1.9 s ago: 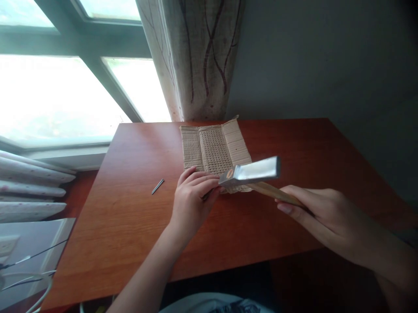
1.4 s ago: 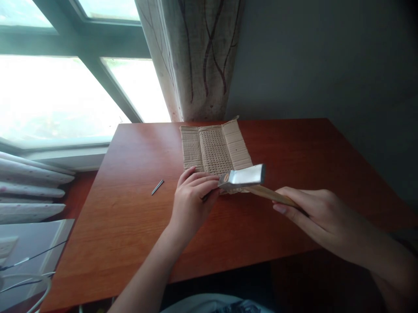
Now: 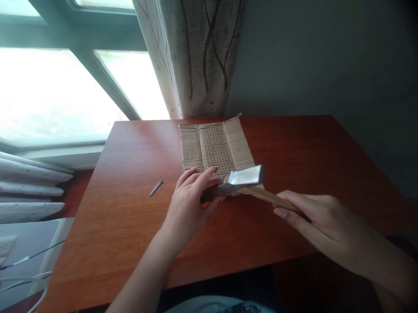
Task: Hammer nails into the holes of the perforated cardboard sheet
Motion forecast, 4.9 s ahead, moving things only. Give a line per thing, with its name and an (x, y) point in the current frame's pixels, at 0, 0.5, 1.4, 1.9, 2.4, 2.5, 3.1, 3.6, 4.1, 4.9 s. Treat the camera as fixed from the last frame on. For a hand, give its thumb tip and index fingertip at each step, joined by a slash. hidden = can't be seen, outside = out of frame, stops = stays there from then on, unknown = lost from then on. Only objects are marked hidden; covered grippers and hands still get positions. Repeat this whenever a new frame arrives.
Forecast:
wooden-handled hammer: (268, 197) (264, 198) (349, 162) (348, 179) (349, 186) (351, 185) stops
steel nail: (155, 188) (155, 188) (155, 188) (155, 188) (159, 186) (159, 186) (154, 181) (148, 176) (199, 188) (216, 186)
left hand: (220, 195)/(220, 170) (220, 194)/(221, 171) (194, 182)/(199, 175) (153, 183)/(153, 183) (161, 186)/(160, 188) (161, 187)/(160, 188) (161, 187)/(160, 188) (152, 180)/(148, 177) (201, 190)/(203, 190) (217, 188)/(217, 190)
right hand: (275, 211)/(277, 218) (274, 209)/(275, 218) (311, 165)/(302, 176) (312, 171)/(310, 193) (315, 176)/(310, 196) (318, 175)/(312, 195) (314, 175)/(310, 196) stops

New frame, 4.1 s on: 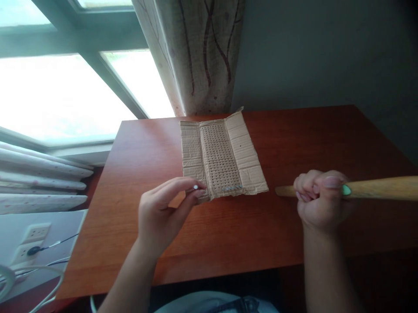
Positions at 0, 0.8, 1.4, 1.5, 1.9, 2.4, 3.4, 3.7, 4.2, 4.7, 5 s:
wooden-handled hammer: (374, 189) (374, 188) (375, 189) (375, 189) (372, 184) (285, 177) (276, 195) (277, 195) (273, 199) (267, 199) (270, 194)
steel nail: (196, 188) (216, 185) (217, 186) (218, 187) (219, 189) (221, 188) hidden hidden hidden hidden hidden
left hand: (199, 190)/(201, 190) (216, 188)/(216, 190) (217, 189)/(218, 191) (217, 189)/(219, 191) (218, 191)/(220, 193) (218, 190)/(221, 193) (217, 190)/(220, 193) (218, 190)/(220, 193) (217, 189)/(219, 194) (218, 192)/(220, 192) (219, 197)/(217, 181)
right hand: (324, 175)/(321, 199) (323, 175)/(321, 197) (323, 174)/(321, 197) (323, 174)/(321, 197) (318, 171)/(318, 196) (289, 199)/(302, 210) (284, 216)/(294, 226) (286, 215)/(298, 226) (281, 213)/(289, 223) (277, 213)/(284, 222) (278, 209)/(286, 220)

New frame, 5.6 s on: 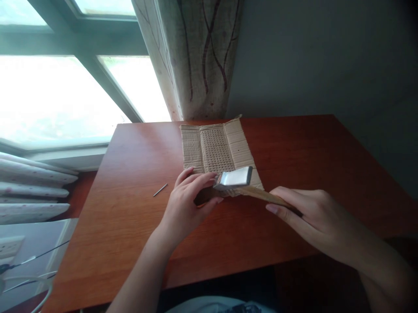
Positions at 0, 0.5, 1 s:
wooden-handled hammer: (260, 195) (257, 195) (323, 162)
right hand: (268, 206)/(270, 215) (267, 205)/(268, 214) (295, 175)/(300, 187)

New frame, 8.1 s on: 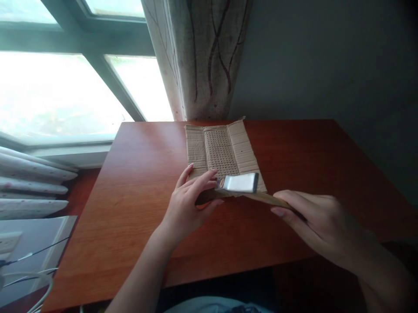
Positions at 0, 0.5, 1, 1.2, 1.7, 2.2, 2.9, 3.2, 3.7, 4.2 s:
wooden-handled hammer: (265, 198) (263, 199) (262, 199) (280, 187) (296, 176) (285, 176) (280, 168) (276, 168) (274, 161) (274, 161)
left hand: (219, 198)/(218, 173) (220, 200)/(218, 169) (220, 199)/(218, 170) (220, 199)/(219, 173) (221, 198)/(222, 183) (220, 199)/(222, 185) (221, 199)/(222, 186) (221, 200)/(223, 187) (182, 169)/(184, 162) (211, 177)/(211, 171)
right hand: (277, 210)/(273, 210) (273, 209)/(270, 211) (272, 210)/(269, 213) (284, 202)/(281, 201) (289, 183)/(293, 169) (279, 180)/(282, 169) (278, 171)/(278, 161) (273, 171)/(275, 162) (266, 162)/(253, 158) (250, 169)/(241, 163)

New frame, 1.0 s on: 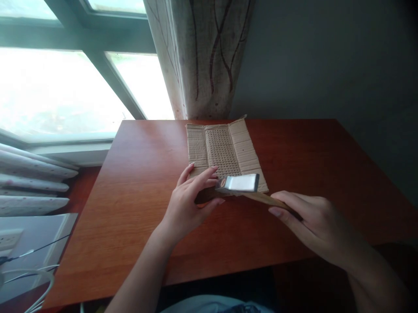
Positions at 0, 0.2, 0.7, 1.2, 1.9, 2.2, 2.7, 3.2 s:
wooden-handled hammer: (264, 198) (282, 186) (298, 175) (286, 176) (282, 168) (277, 167) (275, 160) (275, 160)
left hand: (221, 198)/(219, 169) (221, 198)/(220, 172) (222, 197)/(223, 182) (221, 198)/(223, 184) (222, 198)/(223, 185) (221, 199)/(224, 186) (183, 167)/(185, 160) (212, 176)/(212, 169)
right hand: (274, 209)/(270, 212) (286, 202)/(283, 201) (291, 182)/(295, 169) (280, 179)/(284, 168) (279, 170)/(279, 160) (275, 170)/(276, 161) (267, 161)/(254, 157) (252, 168)/(242, 162)

